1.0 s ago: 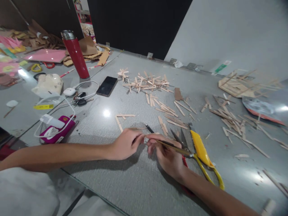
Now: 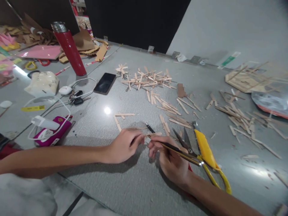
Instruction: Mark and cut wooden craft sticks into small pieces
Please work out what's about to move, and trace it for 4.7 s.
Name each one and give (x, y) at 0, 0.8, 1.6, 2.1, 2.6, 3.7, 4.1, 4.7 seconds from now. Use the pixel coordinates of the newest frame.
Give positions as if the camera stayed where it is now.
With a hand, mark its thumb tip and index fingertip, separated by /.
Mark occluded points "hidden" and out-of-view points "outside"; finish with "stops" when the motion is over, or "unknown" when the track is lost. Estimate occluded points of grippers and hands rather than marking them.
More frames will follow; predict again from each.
slim metal craft knife: (176, 150) (173, 142) (156, 140) (155, 140) (153, 142) (150, 138) stops
notched wooden craft stick: (147, 138) (141, 116) (147, 125) (146, 127) (146, 126) (145, 125) (146, 125) (147, 126)
left hand: (144, 135)/(142, 146) (137, 125)/(137, 132) (138, 130)/(139, 136) (138, 131)/(137, 134) (137, 130)/(136, 134) (138, 130)/(136, 135) stops
right hand: (156, 143)/(150, 141) (171, 139)/(164, 121) (150, 135)/(147, 134) (149, 134)/(146, 135) (149, 136)/(146, 135) (148, 132)/(143, 133) (148, 133)/(144, 135) (150, 142)/(143, 133)

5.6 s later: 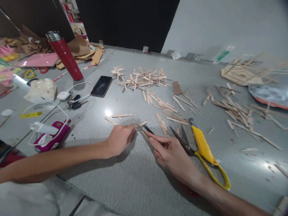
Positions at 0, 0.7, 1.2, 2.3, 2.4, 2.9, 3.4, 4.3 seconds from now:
slim metal craft knife: (146, 136) (145, 134) (144, 135) (162, 127) (161, 128) (159, 140) (160, 145) (161, 150)
notched wooden craft stick: (141, 125) (142, 124) (144, 127) (142, 116) (145, 118) (148, 127) (153, 133) (160, 145)
left hand: (132, 129)/(133, 134) (134, 129)/(133, 133) (134, 132)/(134, 133) (135, 123)/(136, 132) (137, 126)/(139, 135) (141, 134)/(142, 146) (144, 140)/(142, 154) (151, 147)/(143, 165)
right hand: (146, 138)/(140, 136) (144, 133)/(138, 130) (145, 135)/(137, 134) (160, 131)/(154, 125) (159, 131)/(154, 127) (157, 141)/(157, 150) (156, 143)/(150, 149) (160, 149)/(147, 152)

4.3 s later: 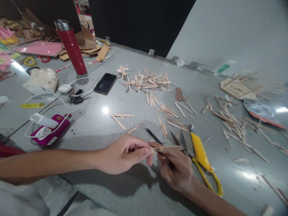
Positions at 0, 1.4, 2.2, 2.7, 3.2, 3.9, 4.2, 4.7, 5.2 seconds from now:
slim metal craft knife: (163, 154) (155, 141) (155, 137) (155, 139) (153, 140) (157, 146) (157, 147) (176, 133) (177, 130)
notched wooden craft stick: (166, 149) (158, 136) (149, 125) (153, 130) (155, 135) (158, 142) (157, 142) (153, 123) (155, 128)
left hand: (156, 150)/(147, 167) (152, 139)/(147, 152) (148, 130)/(136, 139) (148, 137)/(136, 145) (152, 140)/(139, 149) (151, 146)/(138, 153) (150, 147)/(138, 154) (148, 128)/(140, 141) (145, 135)/(145, 149)
right hand: (161, 152)/(150, 154) (155, 142)/(152, 153) (155, 139)/(147, 136) (157, 141)/(153, 147) (156, 143)/(150, 147) (162, 147)/(154, 151) (163, 148)/(157, 153) (175, 135)/(167, 131) (174, 135)/(170, 118)

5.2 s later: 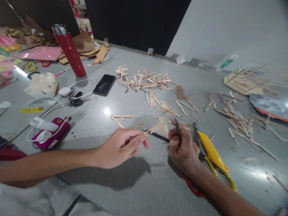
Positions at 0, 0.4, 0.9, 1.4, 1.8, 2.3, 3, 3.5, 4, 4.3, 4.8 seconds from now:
slim metal craft knife: (178, 130) (175, 134) (145, 138) (144, 138) (144, 139) (146, 141) (145, 140) (145, 139) (144, 140) (145, 137) (152, 140)
notched wooden craft stick: (154, 129) (154, 141) (142, 139) (141, 138) (142, 138) (143, 140) (143, 139) (143, 140) (143, 140) (143, 139) (157, 135)
left hand: (145, 136)/(145, 151) (143, 139)/(149, 140) (139, 137)/(136, 146) (138, 135)/(136, 145) (138, 135)/(136, 144) (138, 136)/(132, 147) (138, 135)/(131, 146) (139, 136)/(131, 146) (141, 136)/(131, 147) (141, 136)/(131, 147) (134, 138)/(148, 134)
right hand: (176, 135)/(170, 118) (173, 132)/(166, 125) (162, 144)/(148, 136) (160, 148)/(146, 138) (159, 149)/(146, 137) (162, 150)/(154, 149) (158, 147)/(150, 145) (157, 147)/(149, 143) (159, 148)/(151, 146) (157, 146)/(151, 145) (153, 143)/(148, 142)

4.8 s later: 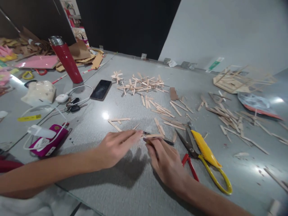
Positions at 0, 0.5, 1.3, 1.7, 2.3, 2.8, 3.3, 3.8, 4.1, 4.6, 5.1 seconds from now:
slim metal craft knife: (148, 142) (151, 149) (155, 140) (153, 141) (154, 149) (154, 152) (155, 158) (153, 149) (153, 153) (157, 158) (158, 168)
notched wooden craft stick: (152, 136) (156, 149) (141, 122) (147, 127) (154, 141) (156, 146) (157, 153) (156, 144) (157, 149) (162, 156) (169, 171)
left hand: (131, 140)/(143, 135) (139, 145)/(146, 142) (140, 135)/(133, 140) (139, 137)/(137, 145) (145, 145)/(142, 154) (147, 150)/(142, 162) (148, 159)/(141, 171) (147, 148)/(143, 162) (148, 153)/(143, 167) (150, 157)/(145, 171) (152, 167)/(146, 183)
right hand: (149, 144)/(144, 144) (154, 148)/(146, 146) (158, 141)/(148, 138) (156, 145)/(146, 136) (156, 148)/(148, 154) (154, 150)/(150, 160) (153, 156)/(148, 164) (152, 151)/(149, 162) (149, 151)/(147, 165) (154, 155)/(154, 167) (157, 166)/(151, 170)

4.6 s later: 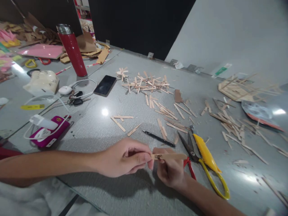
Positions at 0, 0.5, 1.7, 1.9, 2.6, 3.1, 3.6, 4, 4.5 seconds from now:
slim metal craft knife: (160, 158) (161, 168) (159, 158) (159, 158) (157, 154) (154, 155) (157, 156) (155, 154) (173, 132)
notched wooden craft stick: (167, 157) (173, 172) (164, 156) (164, 156) (163, 151) (162, 155) (164, 156) (163, 155) (156, 124)
left hand: (154, 157)/(149, 170) (156, 167)/(150, 182) (155, 161)/(149, 174) (155, 160)/(148, 174) (155, 156)/(147, 169) (153, 158)/(145, 171) (154, 157)/(148, 170) (154, 155)/(145, 168) (146, 132)/(144, 144)
right hand: (157, 155)/(156, 167) (161, 166)/(154, 170) (156, 160)/(150, 170) (155, 159)/(147, 169) (157, 158)/(152, 172) (153, 156)/(154, 167) (154, 154)/(154, 166) (156, 152)/(157, 163) (170, 135)/(162, 137)

